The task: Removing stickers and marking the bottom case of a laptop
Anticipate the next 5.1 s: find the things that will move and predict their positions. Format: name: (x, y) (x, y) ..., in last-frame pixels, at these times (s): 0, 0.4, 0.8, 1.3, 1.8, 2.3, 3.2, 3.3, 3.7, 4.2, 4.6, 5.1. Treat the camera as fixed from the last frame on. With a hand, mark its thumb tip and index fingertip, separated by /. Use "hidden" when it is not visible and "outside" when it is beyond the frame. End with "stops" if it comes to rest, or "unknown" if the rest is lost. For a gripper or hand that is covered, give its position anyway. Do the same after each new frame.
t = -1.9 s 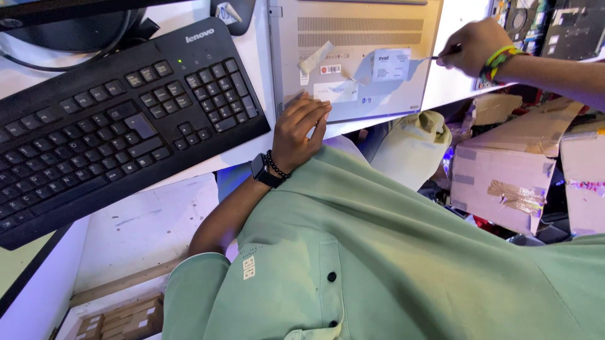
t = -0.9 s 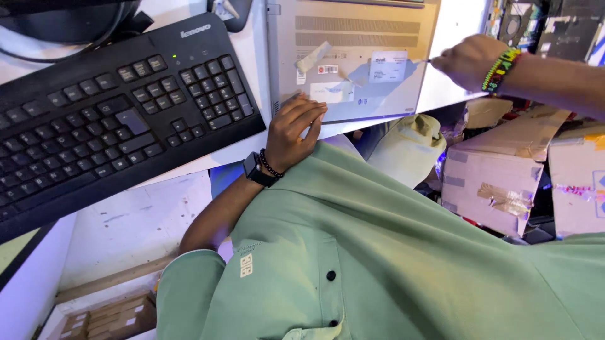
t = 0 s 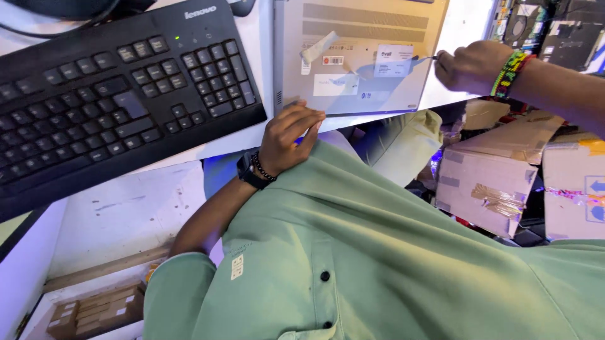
thin black screwdriver: (435, 58) (438, 57) (440, 56) (436, 55) (440, 54) (448, 55) (443, 55) (445, 53) (441, 55) (442, 56) (447, 57) (440, 57)
right hand: (454, 71)/(445, 63) (447, 65)/(455, 66) (444, 54)/(447, 56) (457, 67)/(439, 56) (447, 47)/(445, 51) (448, 56)/(434, 48) (445, 56)/(446, 52) (450, 46)/(451, 49) (452, 62)/(461, 61) (441, 57)/(446, 55) (458, 61)/(447, 48) (448, 62)/(446, 62)

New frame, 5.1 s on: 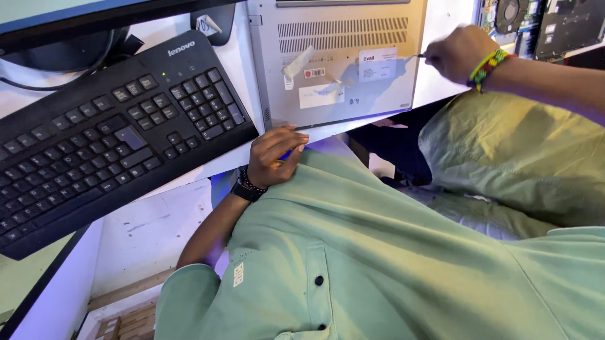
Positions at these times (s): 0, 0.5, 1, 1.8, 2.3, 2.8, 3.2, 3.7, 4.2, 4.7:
thin black screwdriver: (423, 56) (426, 54) (420, 55) (443, 32) (419, 79) (418, 80) (394, 89) (363, 98) (395, 75) (360, 65)
left hand: (302, 145)/(306, 142) (299, 147)/(304, 145) (316, 131)/(321, 125) (338, 96)/(341, 88) (338, 93)/(339, 89) (353, 73)/(357, 72) (374, 65)/(377, 59) (352, 92)/(346, 93) (288, 88)/(268, 68) (288, 87)/(279, 86)
right hand: (433, 60)/(431, 59) (432, 57)/(432, 49) (420, 52)/(426, 60) (432, 30)/(420, 23) (415, 73)/(416, 48) (415, 71)/(418, 47) (394, 81)/(395, 67) (376, 92)/(364, 93) (382, 61)/(381, 64) (368, 69)/(357, 57)

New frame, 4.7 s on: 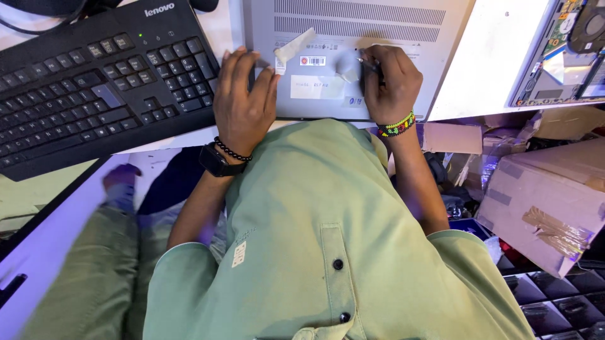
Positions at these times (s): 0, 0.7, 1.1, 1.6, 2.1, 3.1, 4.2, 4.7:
thin black screwdriver: (370, 64) (364, 57) (354, 56) (362, 60) (395, 44) (384, 47) (398, 36) (394, 36)
left hand: (277, 76)/(269, 71) (268, 77)/(270, 70) (266, 77)/(269, 70) (264, 78)/(267, 71) (257, 83)/(263, 77) (249, 88)/(257, 80) stops
right hand: (379, 71)/(367, 55) (367, 61)/(360, 49) (363, 63)/(357, 48) (364, 57)/(358, 51) (370, 43)/(377, 53) (365, 45)/(372, 48) (371, 41)/(376, 40) (368, 41)/(374, 41)

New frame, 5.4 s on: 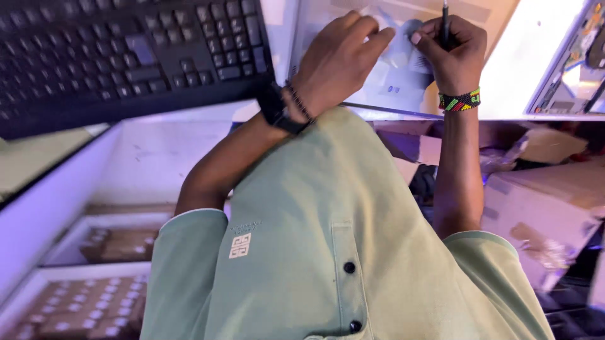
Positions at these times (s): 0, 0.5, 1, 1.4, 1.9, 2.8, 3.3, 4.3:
thin black screwdriver: (445, 25) (458, 91) (467, 93) (475, 94) (480, 90) (476, 88) stops
left hand: (373, 40)/(387, 35) (379, 27)/(381, 26) (389, 22)/(391, 19) (398, 22)/(398, 21) (390, 22)/(390, 24) (394, 22)/(395, 22) (395, 23)/(393, 26) (397, 27)/(397, 27)
right hand: (415, 32)/(424, 34) (446, 73)/(449, 81) unknown

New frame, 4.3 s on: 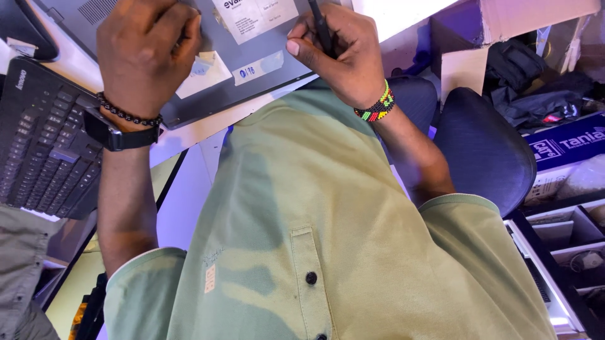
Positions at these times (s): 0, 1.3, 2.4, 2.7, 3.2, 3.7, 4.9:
thin black screwdriver: (322, 28) (310, 33) (217, 71) (226, 48) (227, 59) (216, 33) (197, 15)
left hand: (193, 13)/(189, 17) (154, 61)/(166, 55) (198, 102)/(204, 87) (180, 103)/(192, 88) (125, 125)/(125, 117) (159, 124)/(168, 116) (186, 120)/(193, 112)
right hand: (288, 41)/(295, 45) (280, 49)/(284, 45) (223, 68)/(218, 55) (237, 45)/(223, 38) (231, 57)/(223, 46) (212, 36)/(216, 40) (201, 17)/(194, 9)

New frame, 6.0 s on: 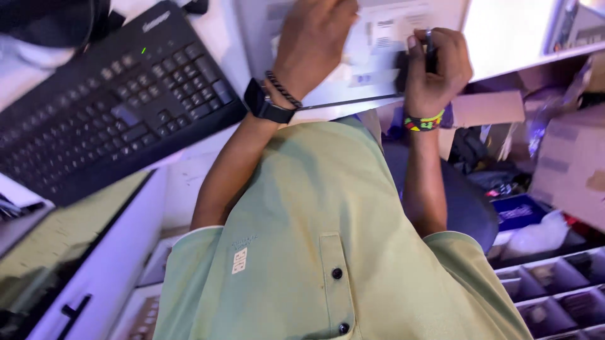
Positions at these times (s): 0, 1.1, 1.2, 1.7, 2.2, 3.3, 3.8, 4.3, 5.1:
thin black screwdriver: (429, 50) (428, 44) (427, 44) (426, 39) (427, 41) (432, 49) (417, 34) (425, 15) (404, 10)
left hand: (353, 17)/(351, 18) (344, 15)/(318, 16) (343, 17)/(316, 17) (342, 17)/(331, 11) (337, 20)/(321, 12) unknown
right hand: (416, 36)/(420, 38) (428, 35)/(427, 38) (427, 36)/(426, 39) (425, 31)/(426, 32) (425, 33)/(424, 33) (421, 41)/(427, 35) (415, 46)/(413, 37) (413, 25)/(395, 22) (380, 16)/(387, 12)

